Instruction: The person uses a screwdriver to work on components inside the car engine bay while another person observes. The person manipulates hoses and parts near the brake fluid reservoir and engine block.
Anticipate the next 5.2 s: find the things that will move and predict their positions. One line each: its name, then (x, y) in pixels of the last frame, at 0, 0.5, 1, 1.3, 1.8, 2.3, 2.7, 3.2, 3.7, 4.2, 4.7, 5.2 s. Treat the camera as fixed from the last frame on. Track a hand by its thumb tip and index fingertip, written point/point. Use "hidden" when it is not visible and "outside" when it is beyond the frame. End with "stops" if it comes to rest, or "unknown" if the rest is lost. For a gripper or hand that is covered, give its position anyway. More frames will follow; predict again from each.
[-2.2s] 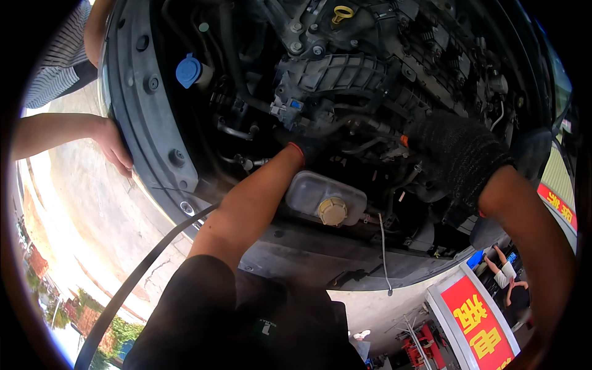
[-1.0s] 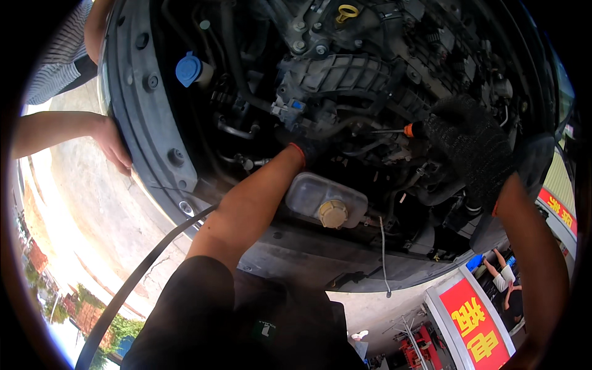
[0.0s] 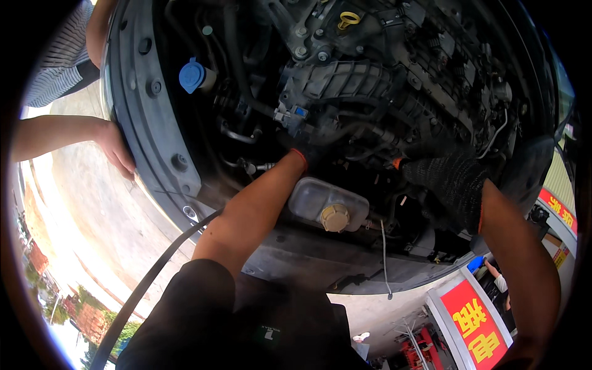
screwdriver with orange and black handle: (396, 164) (392, 166) (379, 160) (375, 160) (368, 160) (382, 164) (391, 168) (368, 161) (384, 169) (380, 199) (376, 229) (370, 257)
left hand: (352, 142)/(358, 132) (337, 151)/(339, 137) (329, 139)/(330, 123) (343, 151)/(348, 137) (327, 141)/(330, 128) (352, 157)/(357, 147) (335, 148)/(344, 133) (327, 142)/(331, 132) (345, 152)/(349, 142) (347, 152)/(351, 134) (347, 148)/(348, 134) (352, 145)/(356, 134)
right hand: (399, 172)/(395, 161) (394, 187)/(389, 166) (386, 184)/(381, 166) (392, 193)/(390, 175) (382, 182)/(383, 160) (413, 203)/(410, 184) (400, 176)/(396, 163) (386, 187)/(382, 174) (393, 187)/(391, 177) (388, 195)/(389, 182) (398, 190)/(390, 173) (374, 291)/(387, 275)

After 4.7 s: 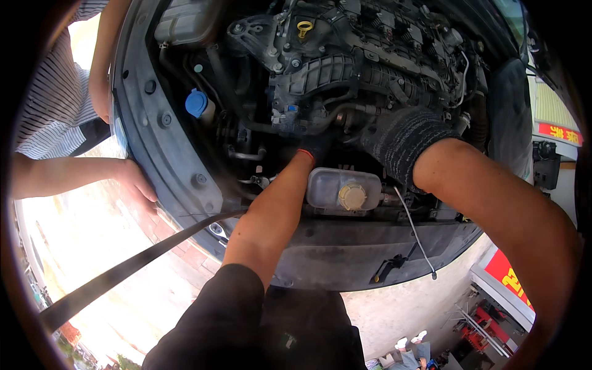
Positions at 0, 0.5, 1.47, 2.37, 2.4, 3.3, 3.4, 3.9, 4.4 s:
screwdriver with orange and black handle: (387, 193) (393, 221) (340, 235) (337, 242) (336, 241) (335, 243) (338, 240) (342, 228) (343, 234)
left hand: (340, 148)/(336, 137) (342, 140)/(343, 132) (330, 150)/(332, 139) (300, 144)/(316, 139) (300, 144)/(316, 139) (318, 168)/(309, 149) (325, 162)/(311, 145) (271, 149)/(268, 144) (274, 204)/(262, 178)
right hand: (390, 148)/(379, 139) (409, 253)/(415, 229) (354, 251)/(357, 236) (353, 256)/(352, 240) (352, 257)/(351, 241) (354, 254)/(350, 242) (355, 251)/(351, 239) (355, 243)/(354, 234) (355, 250)/(359, 234)

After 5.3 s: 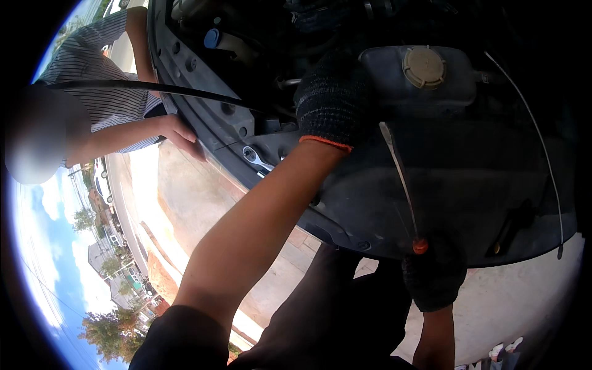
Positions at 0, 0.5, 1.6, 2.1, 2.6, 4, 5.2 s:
screwdriver with orange and black handle: (414, 220) (408, 233) (435, 147) (440, 152) (425, 147) hidden hidden
left hand: (361, 66)/(351, 59) (368, 91)/(357, 82) (370, 113)/(360, 97) (374, 117)/(362, 104) (362, 117)/(354, 105) (346, 68)/(343, 53) (290, 33)/(288, 27)
right hand: (412, 253)/(427, 231) (425, 250)/(438, 232) (427, 164)/(431, 154) (427, 170)/(433, 166) (419, 152)/(427, 158) (384, 266)/(386, 250) (395, 253)/(396, 243)

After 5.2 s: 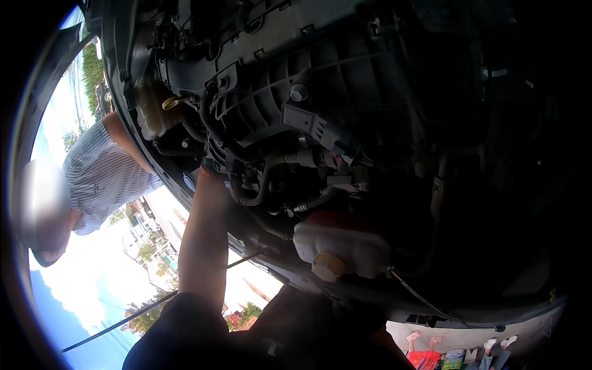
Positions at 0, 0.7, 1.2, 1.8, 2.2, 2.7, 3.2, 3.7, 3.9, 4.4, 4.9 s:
screwdriver with orange and black handle: hidden hidden hidden (341, 287) (359, 282) (360, 297) (384, 324) (365, 301) (345, 293) (291, 235) (266, 231)
right hand: (338, 308)/(341, 300) (339, 309)/(342, 299) (339, 307)/(343, 300) (341, 301)/(344, 292) (349, 290)/(352, 288) (347, 306)/(351, 297) (366, 336)/(375, 320) (365, 328)/(362, 312) (364, 335)/(343, 306) (318, 270)/(288, 258) (265, 243)/(256, 221)

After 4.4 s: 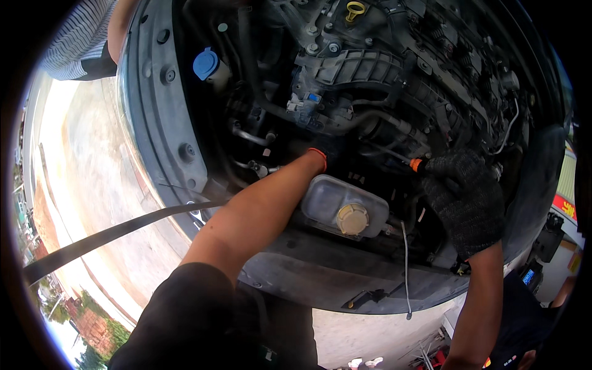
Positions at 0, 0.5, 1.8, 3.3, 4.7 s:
screwdriver with orange and black handle: (411, 162) (406, 151) (421, 178) (429, 176) (405, 195)
left hand: (353, 161)/(352, 132) (358, 158)/(356, 142) (356, 152)/(360, 137) (359, 159)/(368, 135) (360, 145)/(361, 130)
right hand: (434, 183)/(436, 168) (420, 156)/(429, 139) (444, 216)/(445, 184) (443, 215)/(447, 186) (406, 229)/(413, 206)

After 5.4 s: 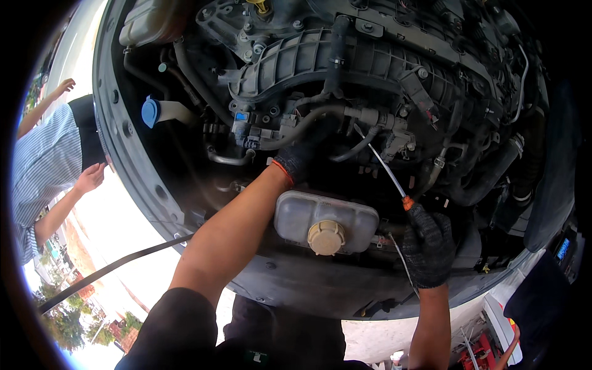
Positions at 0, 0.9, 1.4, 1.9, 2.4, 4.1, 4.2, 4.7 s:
screwdriver with orange and black handle: (401, 193) (401, 185) (396, 165) (401, 186) (435, 275) (372, 322) (383, 315) (371, 280)
long thin bent metal rod: (406, 266) (406, 266) (406, 266) (406, 266) (406, 266) (304, 268) stops
left hand: (331, 119)/(344, 123) (340, 152)/(338, 128) (354, 141)/(357, 120) (342, 123)/(351, 121) (347, 152)/(350, 126) (288, 257)/(301, 254) (299, 265)/(304, 255) (233, 288)/(233, 276)
right hand: (412, 230)/(417, 208) (413, 219)/(414, 197) (387, 197)/(401, 179) (408, 228)/(421, 205) (426, 297)/(436, 288) (379, 325)/(383, 314) (390, 321)/(396, 311) (389, 294)/(394, 284)

